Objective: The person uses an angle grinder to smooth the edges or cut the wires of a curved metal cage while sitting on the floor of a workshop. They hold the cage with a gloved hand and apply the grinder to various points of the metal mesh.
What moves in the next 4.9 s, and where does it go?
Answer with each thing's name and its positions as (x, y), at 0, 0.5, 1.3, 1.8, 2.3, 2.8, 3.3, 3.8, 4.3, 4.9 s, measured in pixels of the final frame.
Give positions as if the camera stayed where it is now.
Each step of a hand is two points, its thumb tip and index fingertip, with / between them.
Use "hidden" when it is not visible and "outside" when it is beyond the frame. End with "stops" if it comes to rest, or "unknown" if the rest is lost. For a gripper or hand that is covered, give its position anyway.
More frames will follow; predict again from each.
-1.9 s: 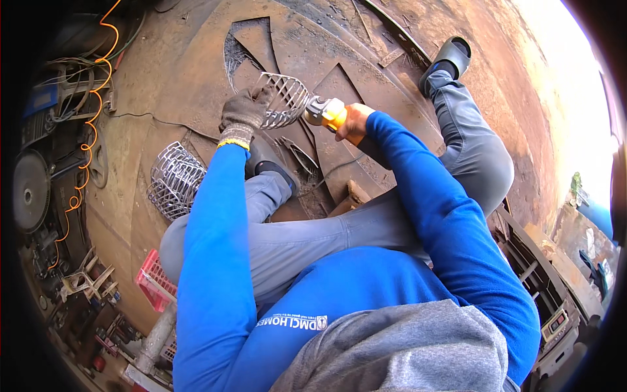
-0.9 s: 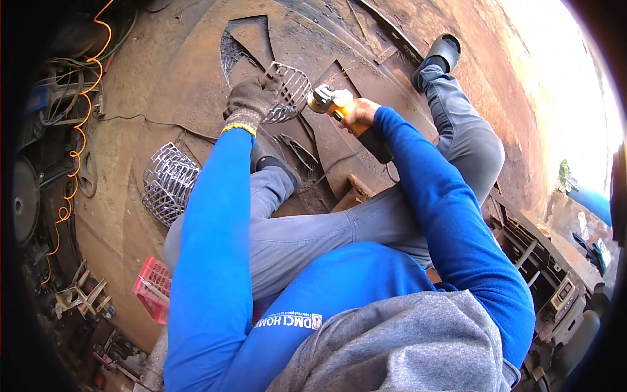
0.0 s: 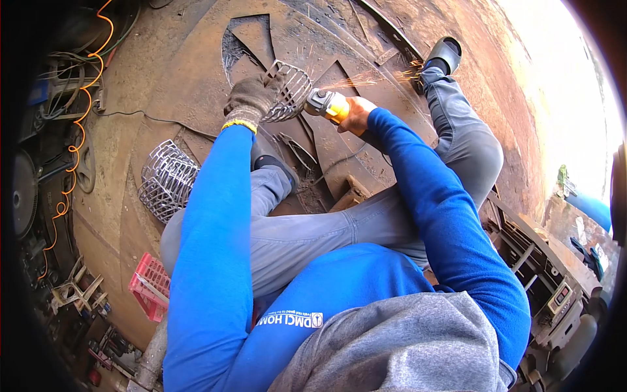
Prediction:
left hand: (284, 79)/(268, 86) (272, 71)/(259, 79) (274, 72)/(256, 77) (276, 72)/(255, 78) (275, 71)/(255, 76) (275, 74)/(255, 78) (276, 74)/(255, 80) stops
right hand: (338, 130)/(340, 113) (337, 125)/(339, 113) (329, 123)/(334, 119) (330, 125)/(335, 120) (328, 129)/(329, 123) (329, 129)/(330, 119) stops

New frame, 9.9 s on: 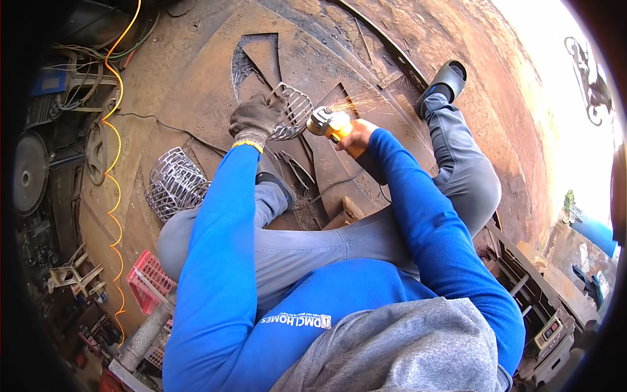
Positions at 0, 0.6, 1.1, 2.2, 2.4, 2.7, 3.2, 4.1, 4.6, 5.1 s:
yellow and black angle grinder: (342, 129) (341, 130) (341, 129) (342, 135) (340, 134) (346, 132) (338, 136) stops
left hand: (283, 100)/(263, 102) (282, 97)/(259, 102) (283, 95)/(260, 100) (284, 101)/(264, 104) (283, 102)/(265, 105) (285, 101)/(265, 104) (288, 103)/(273, 107) (292, 97)/(275, 101) stops
right hand: (337, 149)/(340, 136) (336, 147)/(340, 133) (334, 146)/(336, 132) (336, 148)/(337, 141) (334, 150)/(335, 138) (339, 150)/(342, 138) (333, 156)/(335, 140) stops

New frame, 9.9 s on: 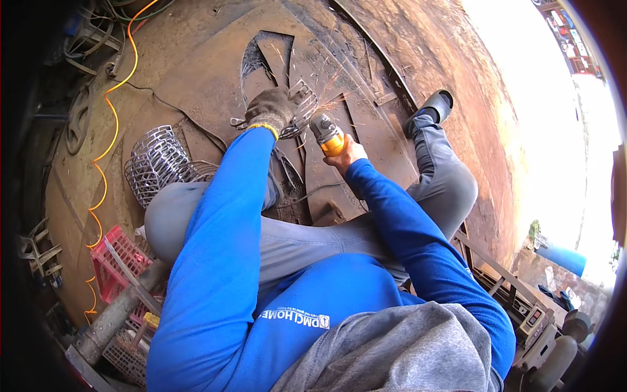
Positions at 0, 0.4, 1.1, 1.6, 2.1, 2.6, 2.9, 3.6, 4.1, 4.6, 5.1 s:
left hand: (305, 95)/(285, 98) (303, 100)/(286, 100) (304, 109)/(289, 112) (298, 108)/(286, 112) (300, 104)/(276, 105) (293, 99)/(271, 101) (296, 97)/(274, 100) stops
right hand: (326, 160)/(342, 143) (330, 144)/(340, 139) (328, 143)/(336, 141) (324, 150)/(328, 146) (330, 139)/(326, 141) (331, 138)/(324, 143) (325, 142)/(322, 145) (318, 148)/(333, 139) (322, 152)/(336, 140) stops

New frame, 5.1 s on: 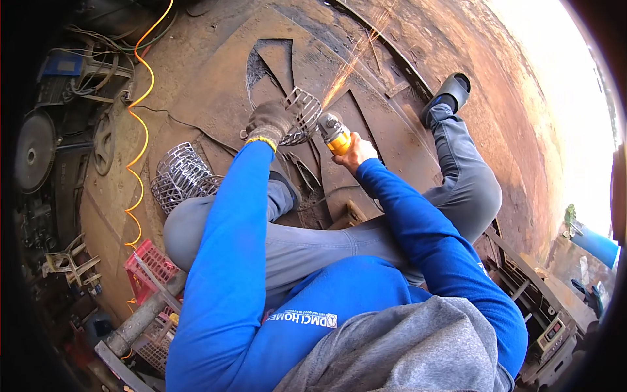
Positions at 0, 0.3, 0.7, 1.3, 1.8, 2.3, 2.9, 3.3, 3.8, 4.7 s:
yellow and black angle grinder: (340, 142) (343, 140) (346, 141) (354, 142) (351, 142) (357, 139) (347, 137) stops
right hand: (335, 158)/(350, 141) (337, 156)/(353, 139) (336, 154)/(350, 140) (340, 142)/(344, 141) (339, 148)/(346, 142) (342, 145)/(357, 142) (341, 153)/(357, 137) stops

